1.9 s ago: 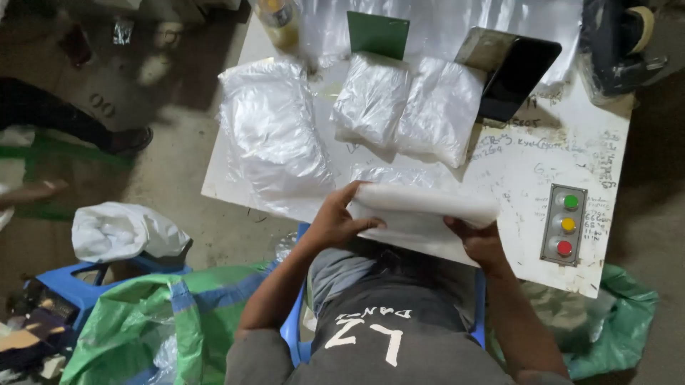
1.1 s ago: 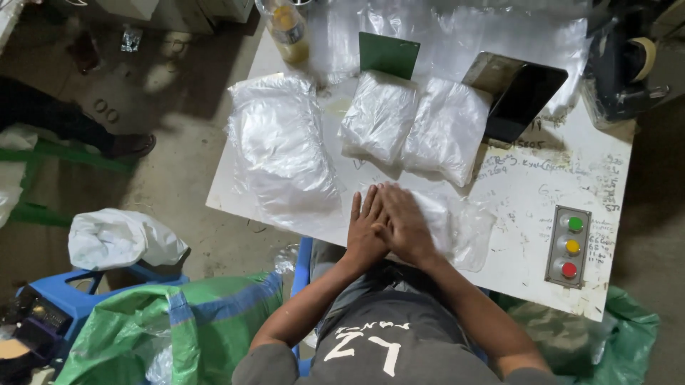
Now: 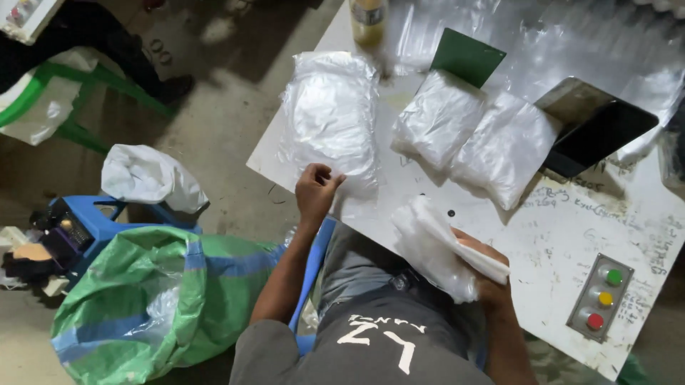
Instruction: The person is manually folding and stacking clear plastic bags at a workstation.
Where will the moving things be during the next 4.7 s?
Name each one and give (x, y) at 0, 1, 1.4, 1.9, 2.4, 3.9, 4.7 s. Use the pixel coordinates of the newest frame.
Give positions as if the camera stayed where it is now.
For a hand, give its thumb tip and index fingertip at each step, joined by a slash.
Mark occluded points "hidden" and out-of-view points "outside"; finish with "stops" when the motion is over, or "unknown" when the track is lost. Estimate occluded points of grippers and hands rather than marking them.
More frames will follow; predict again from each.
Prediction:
stack of clear plastic bags: (444, 248) (481, 270) (516, 265) (427, 272) (443, 265) (462, 244) (474, 227)
single clear plastic bag: (332, 126) (436, 239) (427, 235) (430, 221) (415, 234) (455, 221) (485, 230)
left hand: (344, 180)/(334, 178) (420, 225)/(420, 211) (396, 211)/(396, 208) (414, 227)/(407, 229) (433, 231)/(425, 232) (421, 222)/(442, 205) (496, 346)/(500, 337)
right hand: (458, 285)/(455, 244) (480, 297)/(486, 272) (516, 277)/(531, 258) (442, 282)/(460, 261) (455, 285)/(458, 264) (465, 275)/(464, 251) (499, 248)/(485, 246)

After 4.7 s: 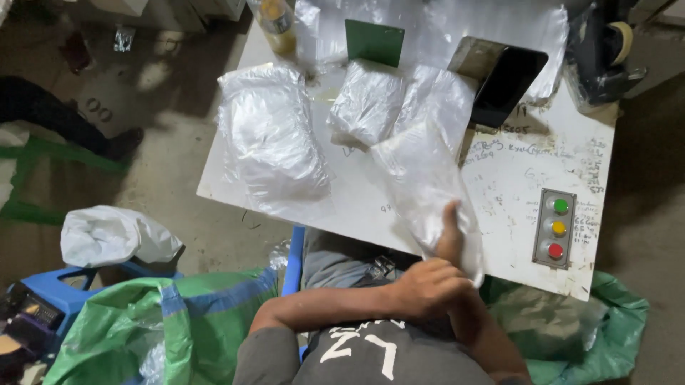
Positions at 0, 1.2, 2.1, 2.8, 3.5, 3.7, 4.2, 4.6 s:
stack of clear plastic bags: (426, 192) (413, 240) (413, 256) (375, 193) (393, 202) (397, 208) (437, 140) (430, 110)
single clear plastic bag: (423, 187) (414, 228) (415, 252) hidden hidden hidden hidden hidden
left hand: (463, 292)/(466, 284) (408, 234)/(407, 228) (417, 226)/(409, 227) (386, 206)/(385, 195) (422, 222)/(423, 222) (421, 214)/(420, 214) (404, 172)/(395, 144) (388, 124)/(375, 103)
right hand: (450, 205)/(442, 208) (424, 239)/(419, 226) (443, 225)/(439, 227) (642, 60)/(648, 63) (479, 181)/(475, 193) (427, 206)/(431, 224) (439, 159)/(463, 135) (435, 117)/(443, 99)

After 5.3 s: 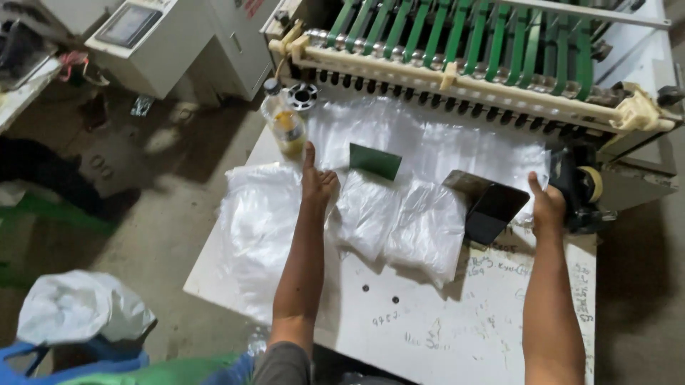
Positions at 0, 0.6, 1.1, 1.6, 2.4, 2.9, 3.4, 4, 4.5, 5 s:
stack of clear plastic bags: (359, 130) (352, 109) (374, 279) (384, 379) (397, 329) (392, 321) (364, 353) (410, 357) (412, 381) (455, 351)
stack of clear plastic bags: (487, 158) (549, 176) (534, 286) stops
single clear plastic bag: hidden hidden hidden (266, 239) (266, 239) (266, 239) (266, 239) (301, 283) (372, 337) (375, 315)
left hand: (307, 142)/(313, 159) (344, 118)/(327, 117) (355, 268)/(349, 252) (380, 321)/(378, 324) (362, 312)/(363, 319) (353, 299)/(336, 284) (349, 298)/(339, 280) (334, 303)/(338, 300) (340, 300)/(367, 302) (352, 301)/(351, 297)
right hand: (523, 173)/(542, 191) (558, 199)/(580, 191) (473, 359)/(486, 299) (419, 326)/(405, 326) (426, 355)/(450, 318) (406, 325)/(405, 306) (389, 325)/(391, 314) (434, 347)/(435, 326) outside/(432, 361) (469, 346)/(476, 325)

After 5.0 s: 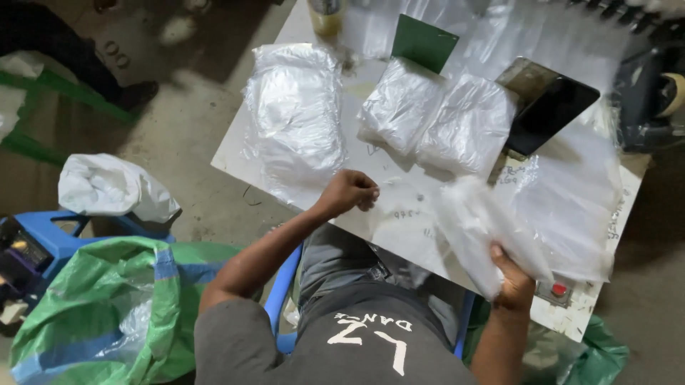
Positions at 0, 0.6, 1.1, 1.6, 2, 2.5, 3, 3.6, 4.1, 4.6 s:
stack of clear plastic bags: (487, 235) (467, 224) (455, 219) (443, 207) (414, 206) (408, 209) (422, 203) (435, 209) stops
stack of clear plastic bags: (567, 203) (567, 203) (567, 203) (567, 203) (567, 203) (567, 203) (567, 203) (557, 207) (475, 317) (412, 314)
single clear plastic bag: (401, 209) (422, 238) (423, 208) (444, 202) (418, 211) (412, 209) (424, 201) (457, 209) stops
left hand: (379, 196)/(377, 192) (411, 210)/(397, 217) (397, 217)/(403, 212) (447, 279)/(447, 271) (447, 286)/(452, 276) (390, 214)/(395, 188) (389, 201)/(391, 173) (375, 198)/(374, 182) (457, 295)/(458, 287) (400, 271)/(394, 267)
right hand: (491, 246)/(501, 229) (443, 231)/(445, 214) (458, 225)/(459, 213) (441, 246)/(450, 223) (513, 279)/(480, 209) (431, 207)/(433, 183) (429, 227)/(449, 198) (606, 179)/(600, 180) (502, 338)/(486, 308) (437, 305)/(390, 302)

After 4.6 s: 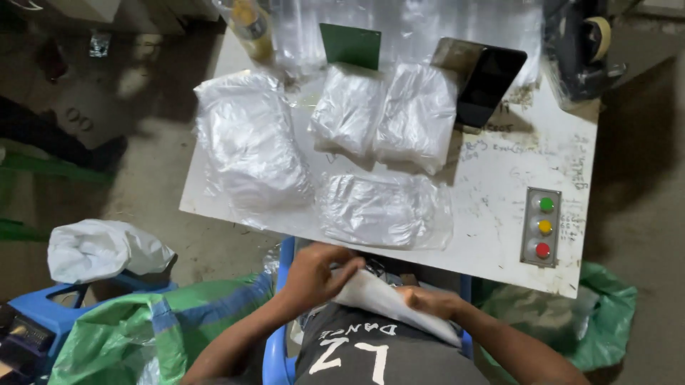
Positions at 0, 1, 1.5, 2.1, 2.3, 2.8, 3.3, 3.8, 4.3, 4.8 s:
stack of clear plastic bags: (396, 305) (374, 208) (387, 206) (382, 204) (376, 221) (386, 236) (524, 234) (427, 228) (452, 212) (403, 222)
single clear plastic bag: hidden (245, 141) (245, 141) (245, 141) (245, 141) (255, 161) (383, 213) (375, 213) (359, 212) (365, 211)
left hand: (367, 269)/(364, 266) (348, 209)/(320, 181) (368, 201)/(364, 171) (364, 202)/(324, 166) (348, 215)/(334, 185) (276, 189)/(274, 192) (356, 190)/(377, 195) (327, 196)/(342, 199) (328, 203)/(329, 207) (364, 223)/(360, 217)
right hand: (413, 293)/(374, 298) (396, 222)/(415, 198) (341, 212)/(351, 175) (396, 203)/(396, 189) (387, 235)/(387, 217) (395, 262)/(395, 226) (480, 253)/(496, 235) (445, 251)/(428, 232) (461, 223)/(459, 207) (407, 242)/(393, 222)

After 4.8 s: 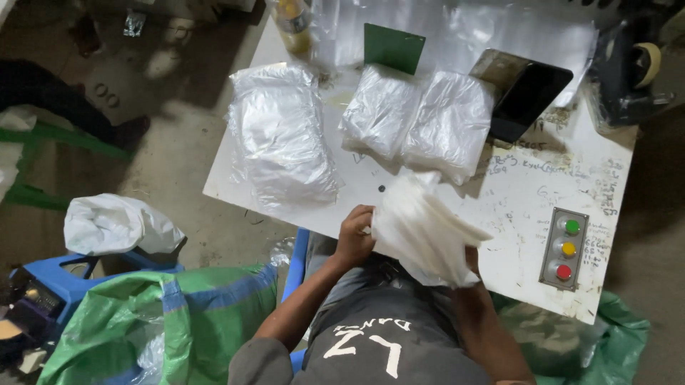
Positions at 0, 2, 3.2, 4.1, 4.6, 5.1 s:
stack of clear plastic bags: (426, 230) (437, 215) (415, 256) (396, 186) (405, 188) (406, 204)
single clear plastic bag: (391, 214) (448, 215) (416, 256) hidden hidden hidden
left hand: (388, 227)/(384, 219) (407, 211)/(416, 186) (420, 221)/(421, 209) (379, 209)/(378, 202) (402, 213)/(401, 206) (428, 227)/(427, 228)
right hand: (431, 251)/(416, 228) (374, 212)/(394, 178) (449, 223)/(449, 217) outside/(683, 95) (639, 126)/(635, 145) (436, 208)/(441, 225)

